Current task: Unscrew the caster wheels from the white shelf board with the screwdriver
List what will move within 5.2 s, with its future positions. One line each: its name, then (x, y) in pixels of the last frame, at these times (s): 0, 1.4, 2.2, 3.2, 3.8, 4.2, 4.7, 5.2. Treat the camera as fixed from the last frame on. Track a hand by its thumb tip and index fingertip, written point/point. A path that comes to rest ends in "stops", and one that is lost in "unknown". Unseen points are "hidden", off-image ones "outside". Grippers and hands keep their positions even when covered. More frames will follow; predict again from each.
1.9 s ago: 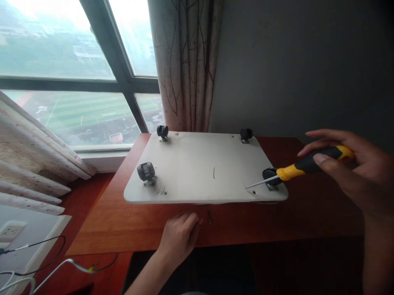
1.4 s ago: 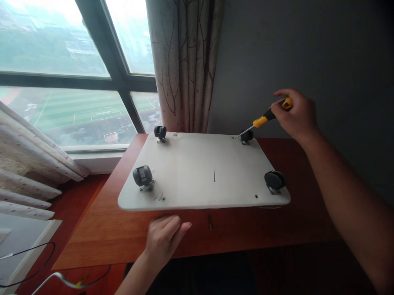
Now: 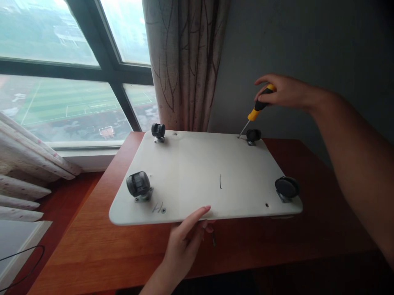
left hand: (203, 224)/(208, 208) (204, 239)/(207, 209) (202, 232)/(208, 210) (201, 232)/(208, 210) (222, 241)/(232, 217) (231, 150)/(232, 145) (239, 138)/(236, 133) (239, 138)/(237, 132)
right hand: (255, 99)/(253, 88) (258, 102)/(255, 88) (261, 97)/(261, 93) (260, 99)/(258, 89) (259, 97)/(262, 88) (257, 96)/(257, 90) (259, 93)/(259, 88) (261, 93)/(263, 87)

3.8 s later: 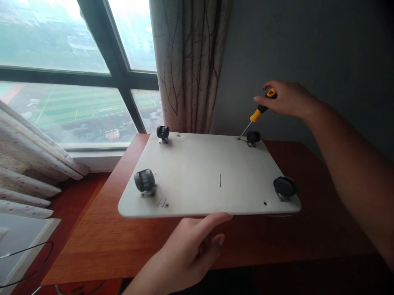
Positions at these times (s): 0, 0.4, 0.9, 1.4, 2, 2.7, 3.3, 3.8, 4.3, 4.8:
yellow and black screwdriver: (259, 111) (258, 110) (259, 109) (261, 110) (270, 103) (287, 107) (292, 133) (288, 157) (259, 217) (101, 199)
long metal screw: (239, 138) (239, 138) (239, 137) (240, 137) (240, 136) (229, 172) (212, 232) (214, 235) (215, 238) (215, 238)
left hand: (219, 237)/(230, 215) (232, 152)/(232, 147) (239, 141)/(236, 135) (240, 140)/(238, 135) (241, 141)/(240, 134) (243, 126)/(239, 124) (211, 248)/(220, 242) (203, 243)/(211, 242) (207, 247)/(212, 226) (126, 210)/(126, 179)
right hand: (257, 101)/(260, 92) (256, 101)/(256, 94) (257, 97)/(258, 93) (260, 98)/(262, 91) (270, 86)/(274, 81) (287, 87)/(291, 84) (295, 115)/(292, 106) (288, 141)/(285, 128) (250, 204)/(243, 175) (317, 174)/(317, 159)

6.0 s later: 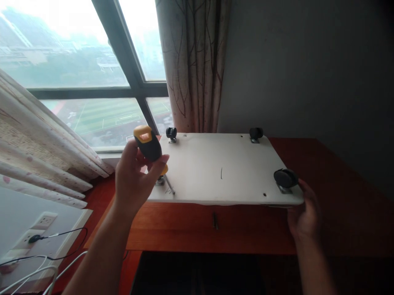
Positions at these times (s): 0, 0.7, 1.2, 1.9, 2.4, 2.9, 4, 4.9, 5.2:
yellow and black screwdriver: (153, 156) (160, 156) (165, 159) (153, 161) (152, 161) (149, 160) (155, 157) (153, 155) (151, 157)
left hand: (168, 158)/(155, 146) (145, 142)/(160, 130) (158, 152)/(161, 136) (140, 143)/(150, 139) (151, 145)/(148, 138) (152, 145)/(148, 139) (134, 147)/(153, 131) (129, 143)/(151, 128) (151, 151)/(149, 128)

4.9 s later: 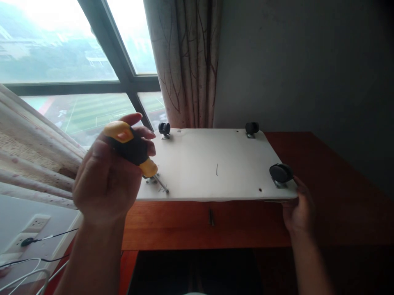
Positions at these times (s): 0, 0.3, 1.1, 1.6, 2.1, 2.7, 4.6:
yellow and black screwdriver: (137, 153) (133, 156) (136, 155) (129, 156) (125, 157) (130, 154) (92, 166)
long metal screw: (167, 192) (168, 192) (168, 191) (168, 191) (168, 191) (167, 191) (222, 221)
left hand: (103, 140)/(133, 124) (132, 149)/(130, 123) (122, 145)/(129, 128) (127, 148)/(120, 128) (108, 146)/(124, 125) (93, 141)/(127, 125) (55, 146)/(70, 131)
right hand: (297, 187)/(292, 178) (298, 187)/(292, 178) (298, 187)/(292, 178) (299, 187)/(292, 178) (299, 187)/(292, 178) (332, 202)/(323, 189) (227, 226)/(222, 226)

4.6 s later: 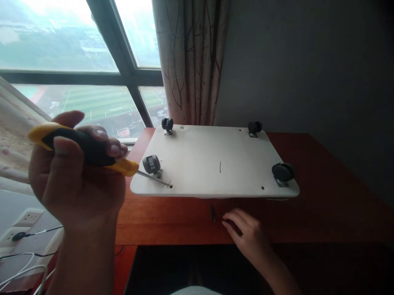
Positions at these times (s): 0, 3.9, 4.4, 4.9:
yellow and black screwdriver: (102, 157) (179, 92) (180, 92) (175, 94)
left hand: (67, 133)/(80, 119) (177, 82)/(180, 71) (181, 83)/(181, 70) (181, 81)/(176, 80)
right hand: (228, 222)/(223, 223) (299, 188)/(299, 183) stops

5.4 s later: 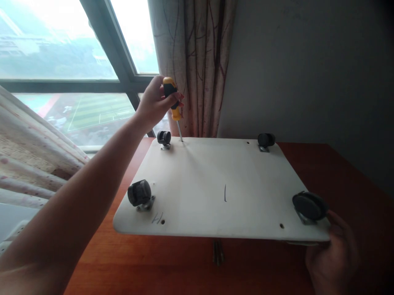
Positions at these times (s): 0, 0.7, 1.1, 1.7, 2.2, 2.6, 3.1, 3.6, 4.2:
left hand: (182, 97)/(172, 90) (176, 88)/(176, 83) (184, 93)/(173, 89) (183, 90)/(180, 88) (184, 92)/(180, 87) (188, 95)/(177, 88) (186, 93)/(175, 90) (177, 85)/(179, 89) (175, 84)/(180, 83)

